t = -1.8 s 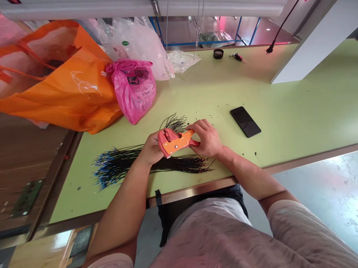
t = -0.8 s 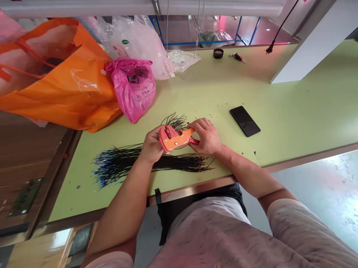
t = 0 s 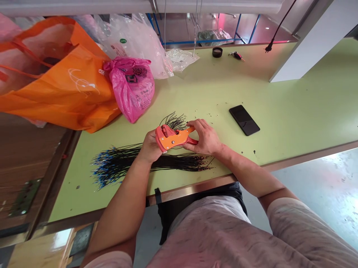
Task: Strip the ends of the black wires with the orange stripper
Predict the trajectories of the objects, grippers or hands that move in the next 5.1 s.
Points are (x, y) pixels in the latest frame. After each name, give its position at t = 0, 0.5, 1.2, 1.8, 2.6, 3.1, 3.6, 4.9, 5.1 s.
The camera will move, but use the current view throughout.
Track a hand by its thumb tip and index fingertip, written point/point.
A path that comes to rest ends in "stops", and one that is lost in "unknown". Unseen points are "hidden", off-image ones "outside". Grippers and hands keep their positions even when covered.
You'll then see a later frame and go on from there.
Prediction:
orange wire stripper: (176, 138) (177, 135) (178, 136) (187, 115) (185, 122) (185, 122) (178, 132) stops
left hand: (176, 138)/(173, 135) (179, 141)/(174, 136) (180, 138)/(174, 134) (173, 129)/(172, 130) (174, 127)/(170, 130) (176, 126)/(173, 129) (177, 133)/(170, 136) stops
right hand: (180, 144)/(185, 128) (185, 141)/(188, 126) (188, 141)/(187, 123) (183, 134)/(187, 132) (184, 138)/(185, 140) (183, 137)/(186, 137) (189, 134)/(189, 122) (184, 134)/(190, 128) (185, 134)/(188, 124)

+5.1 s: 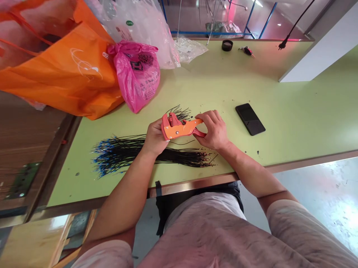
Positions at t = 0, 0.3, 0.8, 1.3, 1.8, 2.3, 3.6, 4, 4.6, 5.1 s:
orange wire stripper: (182, 129) (181, 129) (181, 129) (182, 131) (181, 129) (180, 130) (184, 125) (186, 123) (185, 125) (180, 147)
right hand: (190, 129)/(194, 119) (190, 129)/(193, 119) (189, 129)/(194, 122) (190, 130)/(195, 125) (189, 131)/(192, 120) (190, 130)/(195, 125) (191, 130)/(194, 121) (189, 133)/(192, 122) (190, 133)/(192, 122) (186, 146)/(186, 131)

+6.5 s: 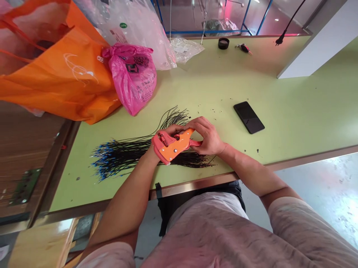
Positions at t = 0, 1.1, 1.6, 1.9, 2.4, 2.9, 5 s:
orange wire stripper: (176, 146) (180, 131) (178, 133) (178, 133) (181, 132) (178, 133) (176, 129)
bunch of unstripped black wires: (171, 121) (175, 116) stops
left hand: (188, 137)/(183, 134) (177, 129)/(171, 127) (176, 131)/(173, 131) unknown
right hand: (183, 144)/(183, 131) (189, 132)/(188, 123) (187, 133)/(188, 122) (186, 133)/(188, 123) (189, 131)/(192, 126) (186, 134)/(188, 122) (185, 134)/(195, 135)

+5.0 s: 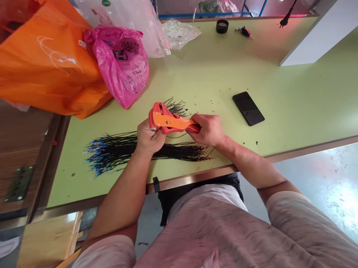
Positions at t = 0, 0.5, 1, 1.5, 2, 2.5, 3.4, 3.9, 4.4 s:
right hand: (182, 127)/(193, 128) (184, 126)/(187, 115) (184, 129)/(184, 116) (183, 129)/(183, 117) (185, 126)/(185, 114) (184, 126)/(185, 114) (182, 125)/(185, 114) (184, 122)/(189, 119) (182, 127)/(184, 113)

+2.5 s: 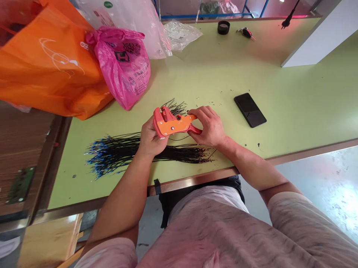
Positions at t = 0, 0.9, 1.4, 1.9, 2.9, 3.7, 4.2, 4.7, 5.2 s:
orange wire stripper: (176, 124) (175, 126) (177, 125) (176, 126) (177, 128) (174, 129) (175, 124) (212, 91) (220, 87)
left hand: (179, 127)/(171, 125) (179, 128)/(171, 124) (181, 130)/(173, 123) (177, 126)/(171, 122) (175, 128)/(172, 120) (169, 125)/(169, 124) (178, 126)/(170, 128) (173, 117)/(173, 114) (180, 127)/(176, 124)
right hand: (185, 128)/(186, 115) (183, 126)/(187, 115) (186, 124)/(191, 121) (183, 128)/(186, 114) (185, 126)/(189, 121) (185, 129)/(185, 117) (182, 128)/(192, 129) (202, 100)/(203, 109) (208, 94)/(206, 102)

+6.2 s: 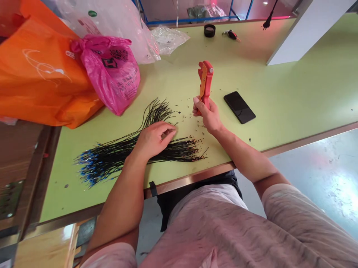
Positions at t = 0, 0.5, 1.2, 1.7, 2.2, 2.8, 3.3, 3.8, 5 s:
orange wire stripper: (205, 87) (203, 88) (187, 101) (186, 104) (188, 104) (184, 108) (185, 107) (172, 122) (168, 129)
bunch of unstripped black wires: (154, 119) (151, 122) (151, 116) (152, 114) (153, 112) (152, 114) (151, 118) (151, 110) (153, 111)
left hand: (176, 133)/(176, 132) (179, 139)/(178, 142) (175, 125)/(172, 125) (172, 121)/(169, 122) (166, 118)/(166, 116) (168, 120)/(171, 120) (180, 128)/(177, 130) (165, 120)/(161, 125) (165, 127)/(162, 127)
right hand: (192, 96)/(195, 103) (190, 99)/(194, 105) (179, 122)/(183, 116) (181, 122)/(183, 118) (179, 125)/(184, 119) (178, 128)/(182, 124) (175, 129)/(181, 122) (176, 131)/(177, 119) (178, 132)/(175, 117)

